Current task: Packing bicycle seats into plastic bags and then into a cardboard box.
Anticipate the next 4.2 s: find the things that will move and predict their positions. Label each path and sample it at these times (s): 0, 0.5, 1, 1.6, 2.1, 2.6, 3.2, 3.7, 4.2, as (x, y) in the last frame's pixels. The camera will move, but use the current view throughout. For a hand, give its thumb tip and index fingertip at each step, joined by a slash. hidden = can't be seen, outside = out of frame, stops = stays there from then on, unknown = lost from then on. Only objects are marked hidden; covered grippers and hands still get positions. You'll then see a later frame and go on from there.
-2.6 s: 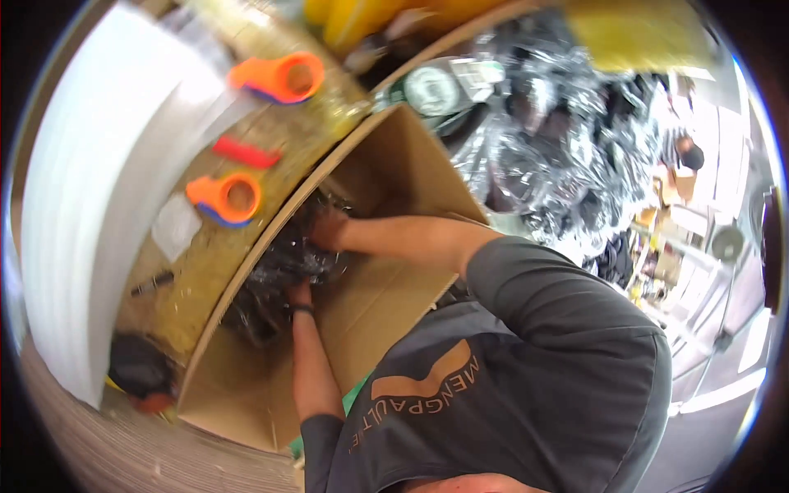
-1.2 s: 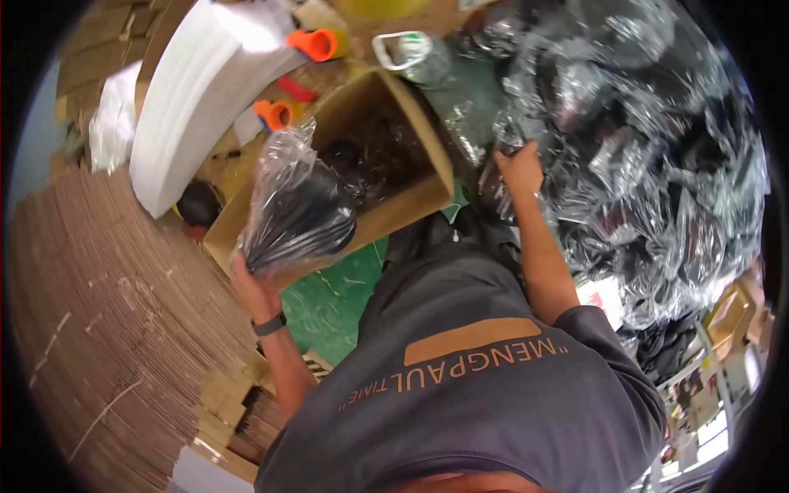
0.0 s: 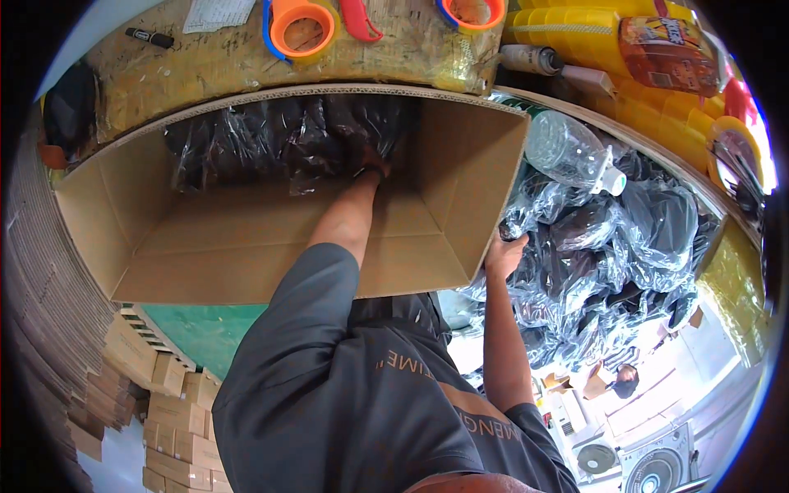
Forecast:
black bicycle seat in clear bag: (505, 234) (501, 268) (458, 279) (497, 308) (259, 368) (227, 182) (198, 173) (201, 182) (170, 161)
black bicycle seat in clear bag: hidden hidden hidden (678, 273) (664, 235) (587, 302) (377, 174) (261, 152) (213, 152)
white foam sheet: hidden hidden hidden outside outside (211, 179) (295, 147) stops
left hand: (399, 159)/(371, 134) outside unknown
right hand: (496, 227)/(522, 236) (492, 278)/(524, 282) (446, 308)/(445, 317) (576, 328)/(583, 313) (647, 193)/(650, 229) (541, 336)/(552, 298) (404, 187)/(414, 150) (281, 185)/(301, 136) (223, 217)/(220, 182)

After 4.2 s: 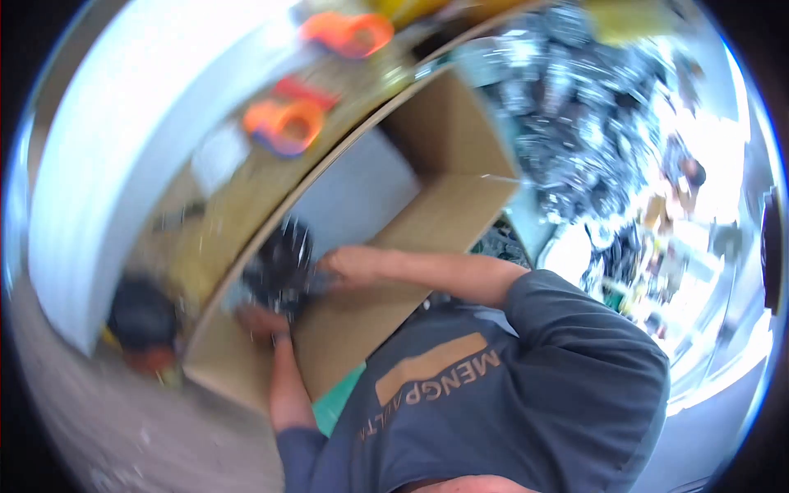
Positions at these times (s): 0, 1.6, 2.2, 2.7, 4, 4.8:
black bicycle seat in clear bag: hidden (477, 211) (320, 230) (344, 219) (334, 246) (474, 170)
black bicycle seat in clear bag: hidden (610, 42) (400, 186) (340, 178) stops
black bicycle seat in clear bag: hidden hidden hidden hidden (408, 202) (385, 155)
left hand: (254, 313)/(235, 308) (483, 233)/(452, 198) (339, 235)/(343, 227) (401, 272)/(381, 245) (356, 265)/(324, 260) (530, 183)/(522, 154)
right hand: (334, 287)/(312, 267) (615, 67)/(617, 60) (433, 193)/(426, 194) (485, 111)/(486, 101) (462, 183)/(427, 167) (501, 54)/(521, 65)

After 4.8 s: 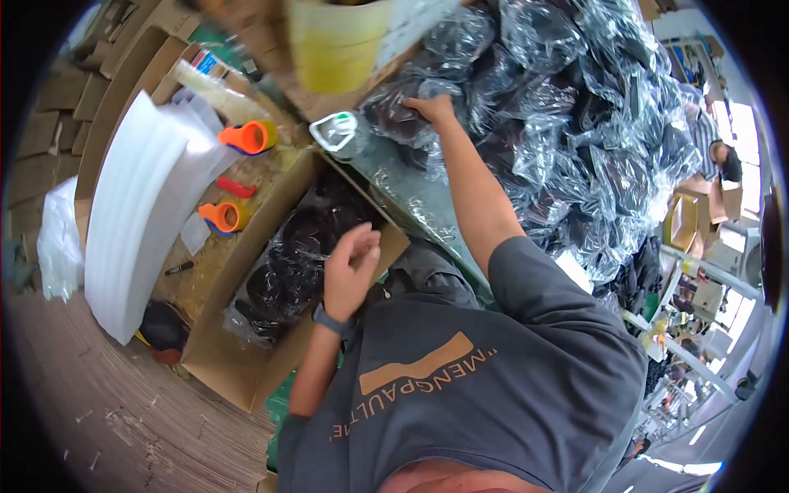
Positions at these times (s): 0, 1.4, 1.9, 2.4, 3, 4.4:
black bicycle seat in clear bag: (404, 113) (254, 329) (252, 328) stops
black bicycle seat in clear bag: hidden (318, 272) (287, 311) (278, 315) stops
black bicycle seat in clear bag: hidden hidden hidden (489, 149) (409, 242) (275, 263)
black bicycle seat in clear bag: hidden hidden hidden hidden (540, 98) (322, 250)
black bicycle seat in clear bag: hidden hidden hidden (502, 189) (502, 189) (479, 193)
left hand: (371, 254)/(361, 228) (280, 345)/(266, 336) (277, 337)/(266, 339) (416, 221)/(403, 185) (445, 293)/(403, 246) (305, 283)/(276, 277)
right hand: (401, 99)/(440, 96) (355, 285)/(322, 256) (274, 321)/(267, 318) (502, 154)/(531, 142) (513, 91)/(545, 111) (481, 204)/(481, 162)

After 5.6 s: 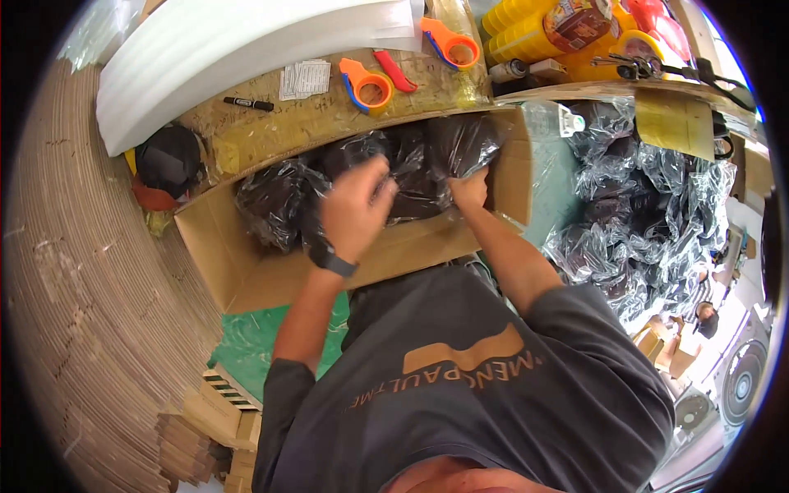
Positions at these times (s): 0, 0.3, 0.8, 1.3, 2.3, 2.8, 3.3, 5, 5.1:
black bicycle seat in clear bag: hidden hidden hidden (580, 228) (617, 209) (257, 223) (257, 205) hidden hidden
black bicycle seat in clear bag: hidden hidden hidden hidden (532, 248) (494, 201) (293, 202) hidden hidden
black bicycle seat in clear bag: hidden hidden hidden hidden hidden hidden hidden (566, 271) (587, 264)
white foam sheet: (228, 43) (233, 35) (256, 1) (385, 187) (385, 187) (385, 187) (385, 187) hidden hidden
left hand: (390, 183)/(383, 167) (275, 24)/(266, 6) (245, 71)/(240, 56) (505, 219)/(508, 207) (594, 239)/(588, 217) (298, 262)/(285, 237) (251, 212)/(259, 204) (538, 310)/(545, 294) (563, 309)/(567, 281)
right hand: (452, 180)/(488, 168) (444, 172)/(460, 159) (434, 175)/(441, 159) (570, 237)/(582, 254) (525, 261)/(545, 234) (497, 259)/(487, 234) (324, 258)/(312, 242) (549, 372)/(558, 390) (540, 375)/(545, 393)

